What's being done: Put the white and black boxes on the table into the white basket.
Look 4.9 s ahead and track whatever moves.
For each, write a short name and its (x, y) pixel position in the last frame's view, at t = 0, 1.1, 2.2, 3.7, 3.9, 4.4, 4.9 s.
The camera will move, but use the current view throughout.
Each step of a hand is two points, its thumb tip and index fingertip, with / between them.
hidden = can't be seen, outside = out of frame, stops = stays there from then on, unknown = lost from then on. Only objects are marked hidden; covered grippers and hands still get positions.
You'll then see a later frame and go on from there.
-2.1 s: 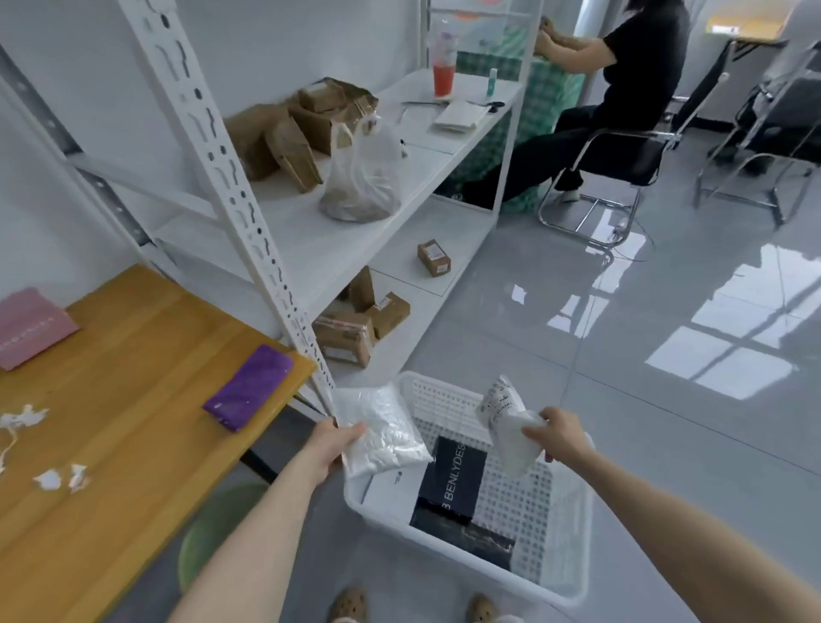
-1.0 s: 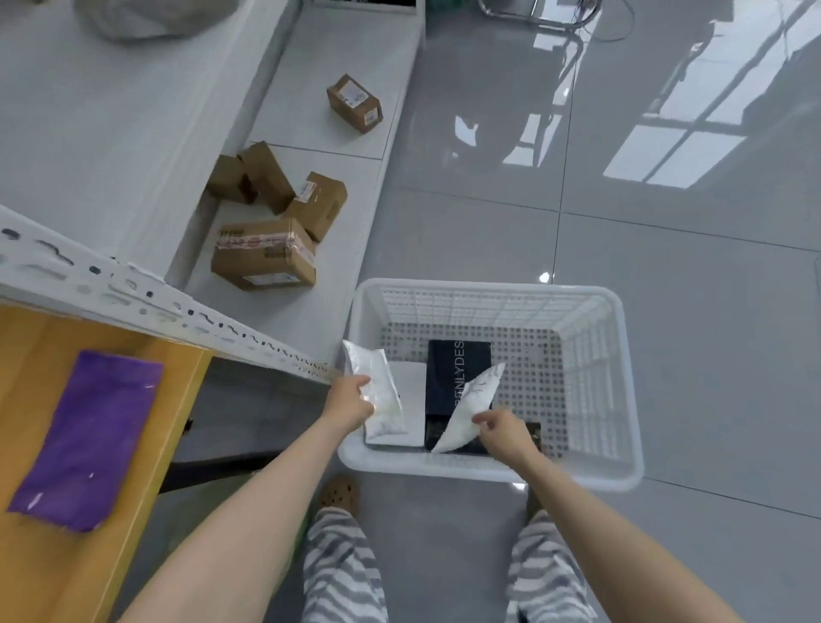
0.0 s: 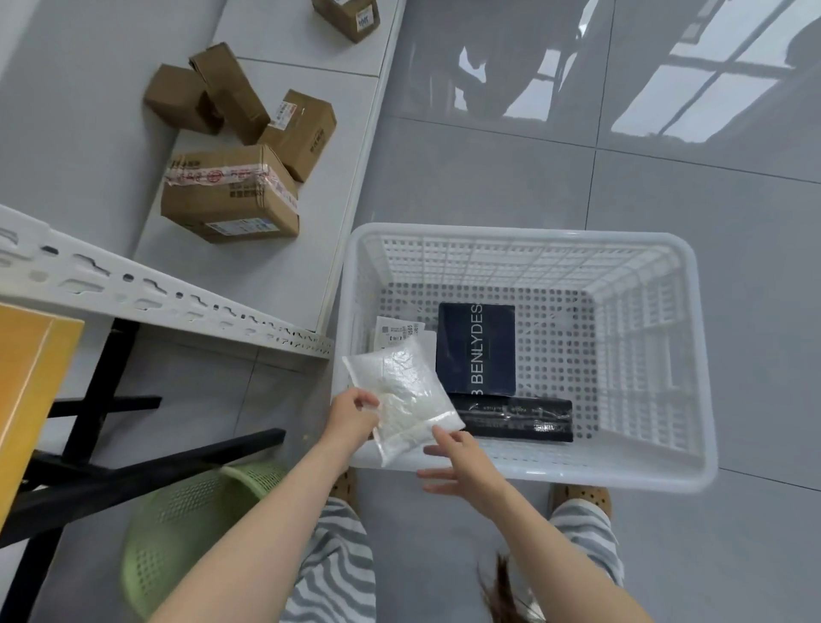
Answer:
white plastic mailer bag: (404, 396) (483, 418) stops
left hand: (369, 421)/(378, 406) (429, 441)/(433, 427) outside unknown
right hand: (429, 430)/(430, 437) (523, 451)/(507, 442) (476, 555)/(428, 489) outside outside outside outside

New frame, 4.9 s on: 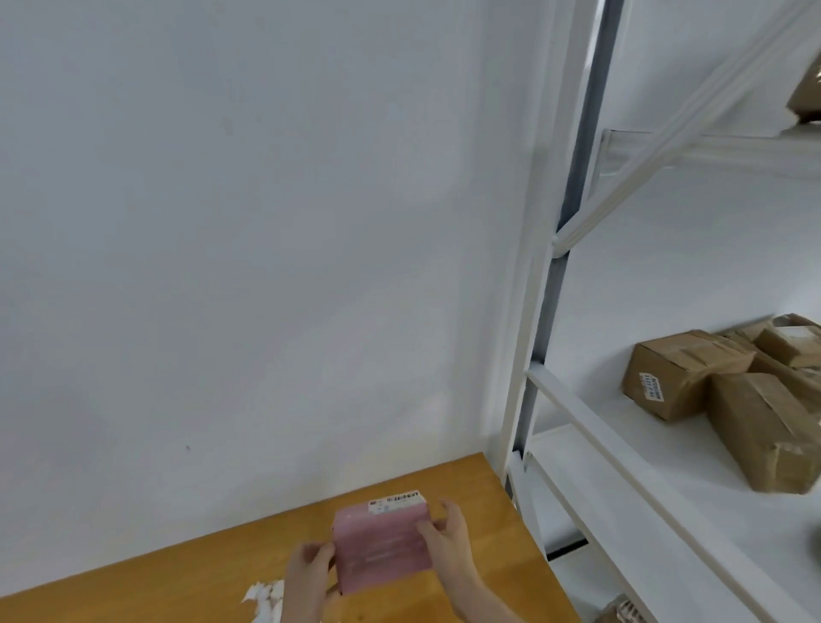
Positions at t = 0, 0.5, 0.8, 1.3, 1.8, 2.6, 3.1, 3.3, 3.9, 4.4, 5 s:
pink box: (382, 542) outside outside hidden hidden hidden hidden hidden outside outside outside
left hand: (334, 548)/(333, 555) outside outside unknown
right hand: (417, 524)/(429, 505) outside outside unknown

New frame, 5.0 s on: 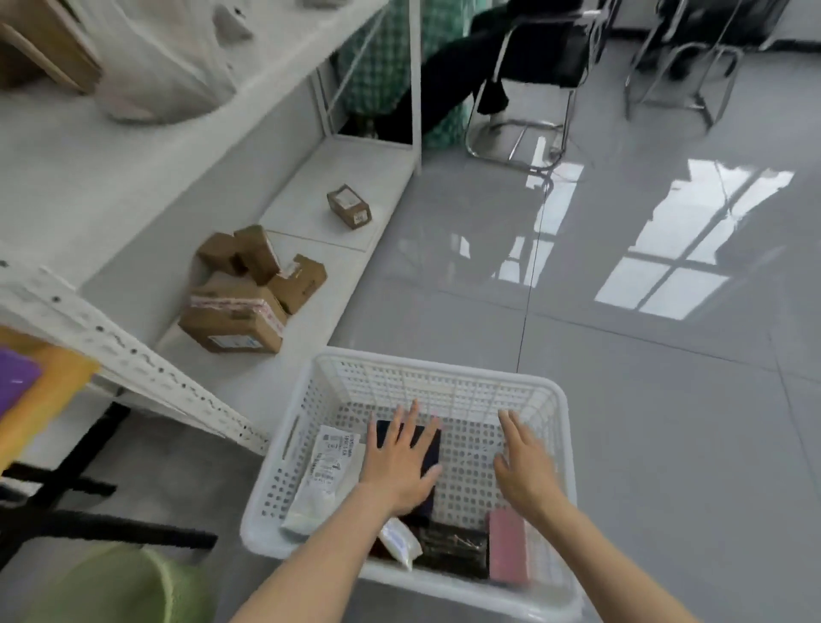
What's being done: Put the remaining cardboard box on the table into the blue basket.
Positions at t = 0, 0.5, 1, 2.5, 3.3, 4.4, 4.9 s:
left hand: (440, 458)/(433, 406) outside unknown
right hand: (497, 448)/(506, 403) (190, 360)/(165, 206) unknown

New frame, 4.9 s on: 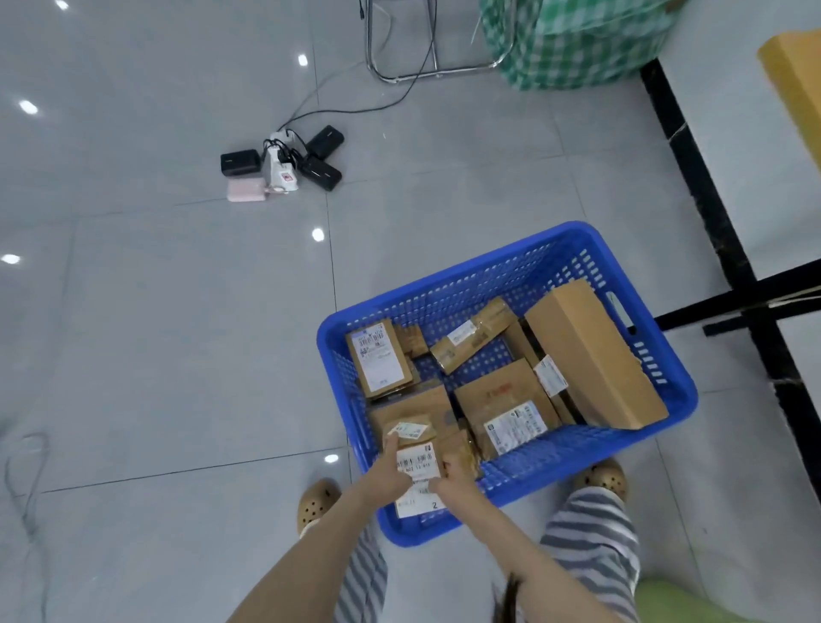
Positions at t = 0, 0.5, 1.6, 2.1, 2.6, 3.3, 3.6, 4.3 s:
left hand: (402, 485)/(388, 428) (411, 487)/(403, 464) outside outside outside outside outside outside
right hand: (431, 489)/(432, 465) (412, 487)/(419, 475) outside outside outside outside outside outside

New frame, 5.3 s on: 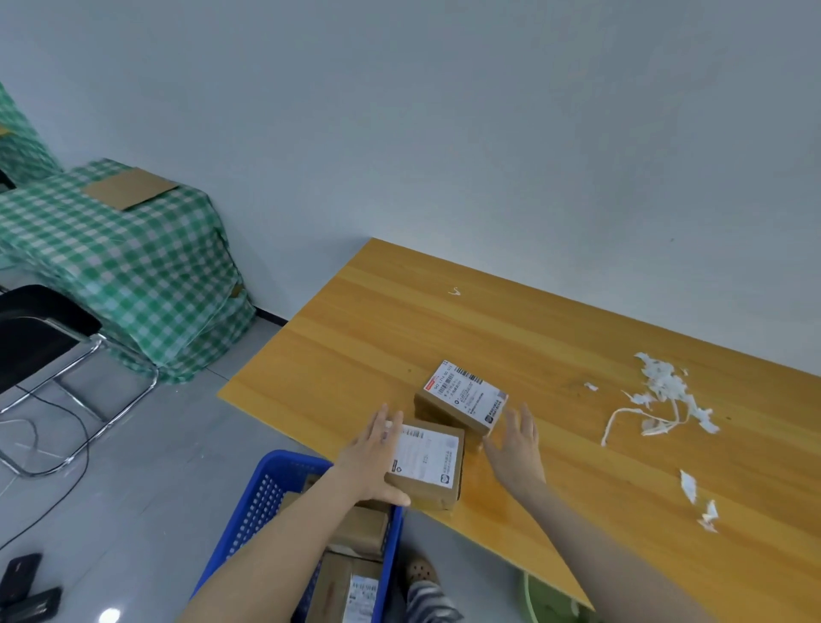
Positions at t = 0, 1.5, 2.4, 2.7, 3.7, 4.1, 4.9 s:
flat cardboard box with yellow tape: (423, 461) outside outside outside (264, 621) outside outside
left hand: (410, 496)/(398, 407) outside/(315, 606) outside outside/(213, 621) (227, 622)/(240, 595) outside/(288, 618) outside
right hand: (486, 434)/(507, 403) outside outside outside outside outside outside

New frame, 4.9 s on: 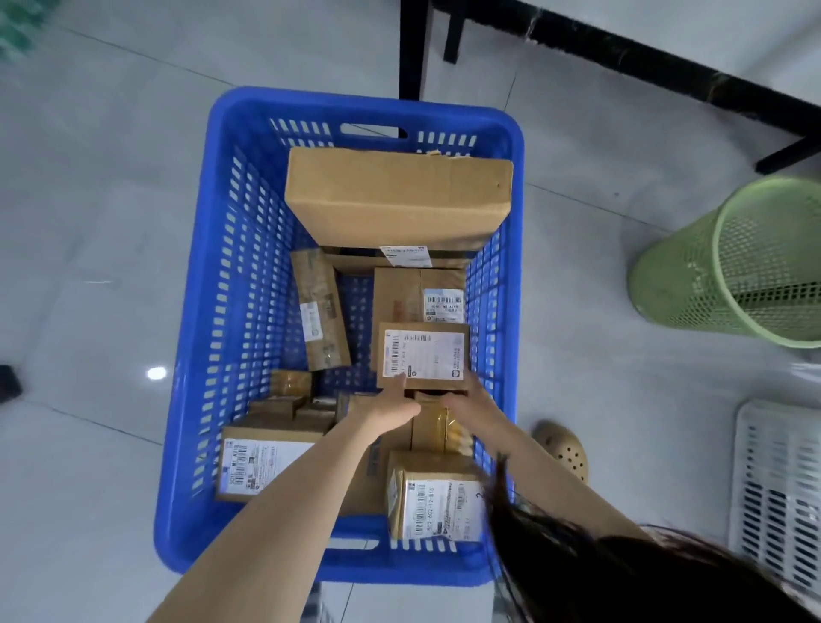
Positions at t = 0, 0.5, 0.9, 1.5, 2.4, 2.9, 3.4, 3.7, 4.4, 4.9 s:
left hand: (416, 409)/(404, 363) (398, 352)/(410, 311) unknown
right hand: (432, 401)/(446, 365) (513, 371)/(493, 313) unknown

